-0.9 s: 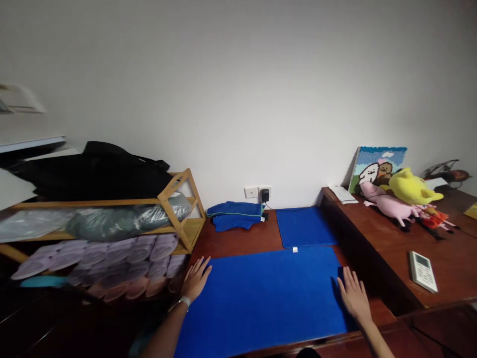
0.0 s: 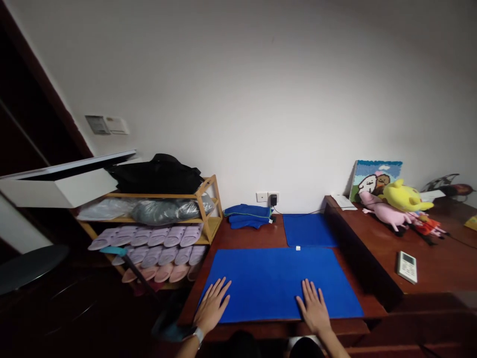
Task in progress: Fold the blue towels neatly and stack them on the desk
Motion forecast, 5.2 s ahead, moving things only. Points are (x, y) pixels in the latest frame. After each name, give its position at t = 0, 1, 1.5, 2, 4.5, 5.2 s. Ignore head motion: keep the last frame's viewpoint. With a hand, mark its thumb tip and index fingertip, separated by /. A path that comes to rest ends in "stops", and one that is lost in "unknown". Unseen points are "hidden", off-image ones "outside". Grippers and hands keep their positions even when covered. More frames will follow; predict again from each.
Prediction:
blue towel: (276, 282) (276, 282) (276, 282) (276, 282) (264, 280) (232, 289)
left hand: (228, 296)/(232, 281) (223, 258)/(223, 253) (223, 259)/(222, 251) (223, 259)/(222, 250) (341, 315)/(346, 302) (204, 309)/(205, 300)
right hand: (297, 299)/(301, 283) (272, 262)/(275, 251) (319, 261)/(322, 253) (331, 261)/(331, 253) (310, 230)/(309, 232) (219, 247)/(217, 248)

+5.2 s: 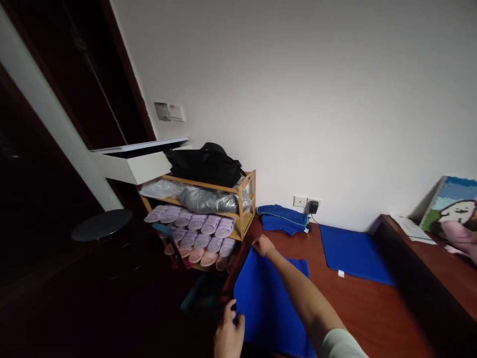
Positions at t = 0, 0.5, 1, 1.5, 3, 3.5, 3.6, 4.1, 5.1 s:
blue towel: (270, 303) (267, 304) (265, 303) (284, 303) outside outside outside outside (314, 310)
left hand: (237, 315)/(237, 303) (227, 325)/(231, 325) (225, 330)/(232, 328) (235, 299)/(244, 294) (320, 313)/(318, 308) (329, 344)/outside (324, 337)/(334, 354) (330, 346)/outside (274, 329)/(273, 325)
right hand: (254, 246)/(251, 246) (251, 254)/(249, 252) (251, 251)/(247, 251) (320, 265)/(315, 263) outside outside outside outside (335, 337)/(329, 317)

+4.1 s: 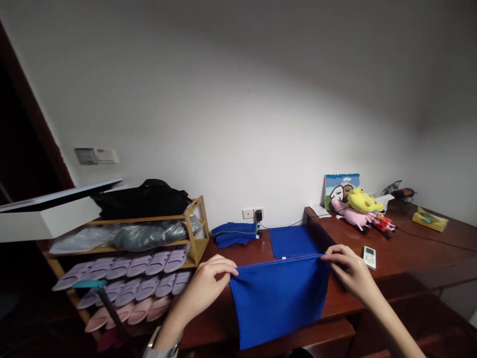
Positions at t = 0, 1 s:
blue towel: (280, 298) (264, 297)
left hand: (230, 272)/(239, 279) (229, 326)/(230, 326)
right hand: (329, 259)/(321, 260) (278, 308)/(275, 297)

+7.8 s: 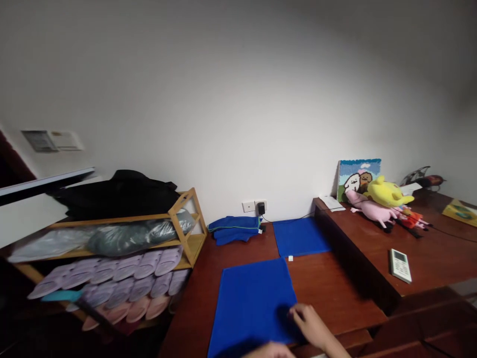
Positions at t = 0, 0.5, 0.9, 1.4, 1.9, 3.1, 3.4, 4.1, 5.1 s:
left hand: (277, 349)/(275, 338) (258, 312)/(260, 292) (259, 297)/(260, 283) (277, 273)/(274, 263) (236, 272)/(231, 263) (238, 280)/(230, 270) (239, 280)/(231, 269) (240, 277)/(234, 267) (235, 288)/(229, 276)
right hand: (290, 310)/(288, 314) (279, 270)/(280, 259) stops

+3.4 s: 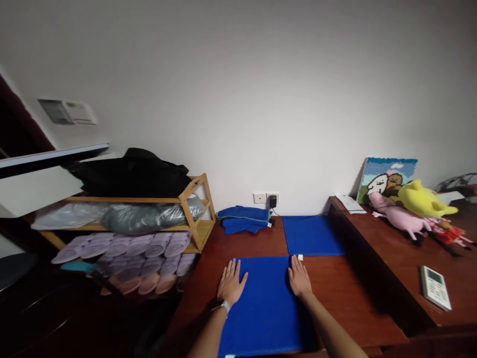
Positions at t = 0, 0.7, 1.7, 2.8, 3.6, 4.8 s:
left hand: (246, 272)/(238, 260) (247, 269)/(241, 257) (242, 280)/(235, 266) (296, 300)/(292, 283) (245, 304)/(239, 285) (300, 318)/(297, 295)
right hand: (290, 267)/(293, 256) (289, 269)/(290, 257) (289, 270)/(292, 258) (291, 292)/(292, 276) (296, 310)/(299, 291) (296, 318)/(294, 295)

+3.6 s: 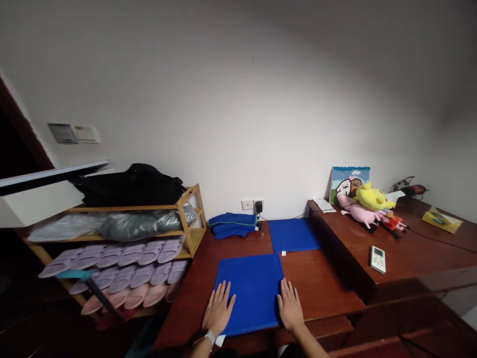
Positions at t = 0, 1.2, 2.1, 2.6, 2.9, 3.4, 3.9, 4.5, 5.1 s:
left hand: (235, 297)/(230, 283) (282, 303)/(281, 285) (233, 312)/(226, 295) (232, 311)/(226, 295) (268, 309)/(265, 290) (250, 302)/(245, 286) (230, 303)/(222, 288) (229, 303)/(223, 288) (263, 291)/(260, 275)
right hand: (279, 296)/(282, 282) (279, 303)/(278, 286) (279, 308)/(282, 292) (279, 308)/(281, 293) (278, 310)/(281, 293) (279, 310)/(281, 294) (278, 302)/(281, 288) (276, 289)/(279, 276) (277, 288)/(279, 275)

